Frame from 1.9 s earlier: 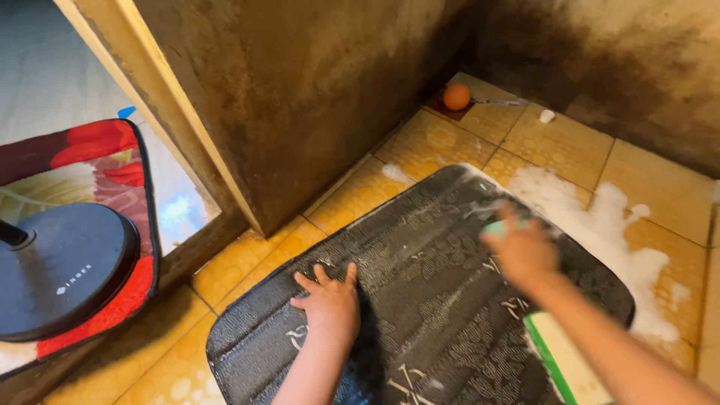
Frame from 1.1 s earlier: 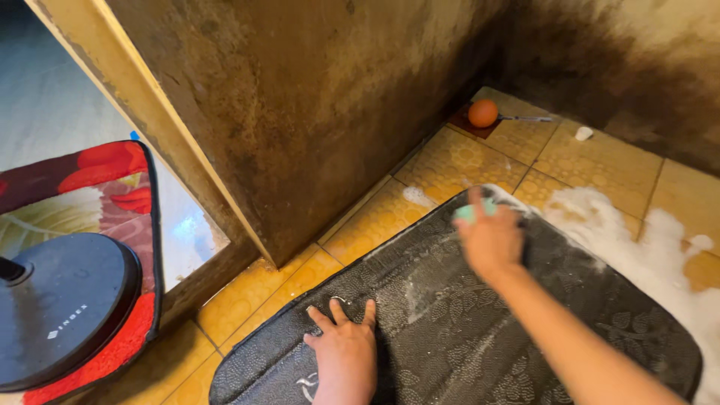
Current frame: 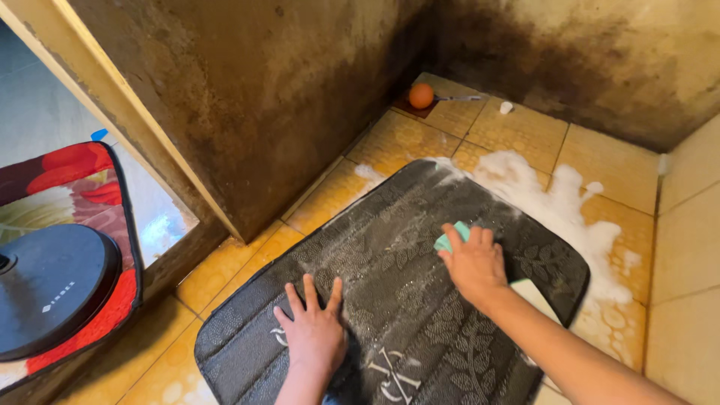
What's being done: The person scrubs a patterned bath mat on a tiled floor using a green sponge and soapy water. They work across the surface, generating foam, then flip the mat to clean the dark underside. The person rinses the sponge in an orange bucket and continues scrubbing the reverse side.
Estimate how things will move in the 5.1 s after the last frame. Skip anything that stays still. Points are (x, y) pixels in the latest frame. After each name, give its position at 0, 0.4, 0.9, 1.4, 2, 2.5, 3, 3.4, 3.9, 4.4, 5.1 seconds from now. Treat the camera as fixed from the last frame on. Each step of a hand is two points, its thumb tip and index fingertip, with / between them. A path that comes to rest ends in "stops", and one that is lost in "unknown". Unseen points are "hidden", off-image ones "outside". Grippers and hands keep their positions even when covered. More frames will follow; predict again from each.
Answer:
mint green sponge-like soap bar: (453, 237) (451, 309) (446, 368) (502, 333) (515, 273) (475, 269) (432, 257) (526, 220) (520, 259) (429, 312) (356, 282)
left hand: (337, 319)/(337, 279) (395, 363)/(369, 311) (399, 363)/(382, 312) (406, 366)/(422, 315) (398, 358)/(417, 310) (401, 370)/(406, 282) (406, 364)/(405, 279) (415, 366)/(404, 279) (409, 362)/(388, 299) (332, 394)/(298, 332) (284, 348)/(256, 303)
right hand: (437, 257)/(444, 231) (443, 335)/(437, 302) (452, 389)/(440, 357) (497, 353)/(493, 315) (500, 296)/(500, 264) (470, 287)/(474, 250) (431, 267)/(434, 233) (509, 229)/(526, 209) (495, 275)/(499, 247) (421, 341)/(413, 313) (336, 315)/(334, 277)

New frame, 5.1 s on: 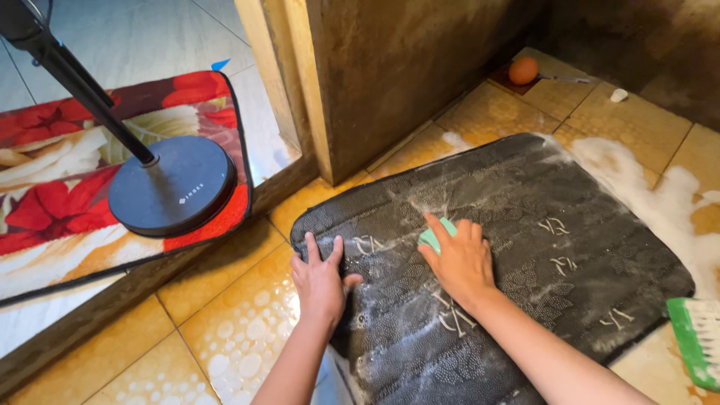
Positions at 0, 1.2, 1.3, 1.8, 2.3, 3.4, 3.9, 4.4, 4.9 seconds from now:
mint green sponge-like soap bar: (438, 234) (473, 351) (449, 382) (543, 288) (551, 225) (383, 205) (364, 196) (335, 201) (421, 180)
left hand: (357, 282)/(338, 238) (416, 338)/(386, 279) (417, 338)/(386, 278) (414, 336)/(391, 280) (365, 308)/(363, 270) (348, 323)/(295, 261) (348, 320)/(294, 262) (348, 321)/(296, 263) (345, 325)/(318, 261)
right hand: (414, 260)/(417, 226) (458, 387)/(453, 347) outside/(436, 375) (526, 296)/(541, 272) (521, 236)/(537, 207) (369, 230)/(365, 200) (347, 217)/(345, 190) (322, 221)/(320, 194) (409, 194)/(419, 172)

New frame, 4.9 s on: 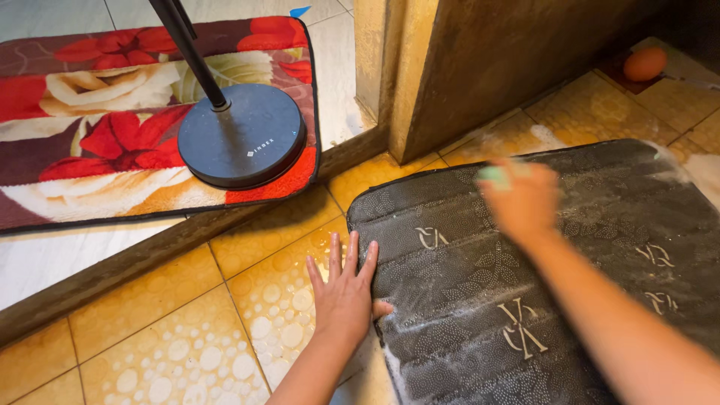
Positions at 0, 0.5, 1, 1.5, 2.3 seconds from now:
mint green sponge-like soap bar: (499, 174) (458, 294) (555, 352) outside outside
left hand: (391, 313)/(374, 241) (393, 298)/(387, 245) (504, 361)/(478, 284) (553, 392)/(538, 300) (504, 342)/(521, 312)
right hand: (482, 187)/(497, 165) (453, 312)/(452, 281) (553, 377)/(553, 338) outside (698, 346)/outside

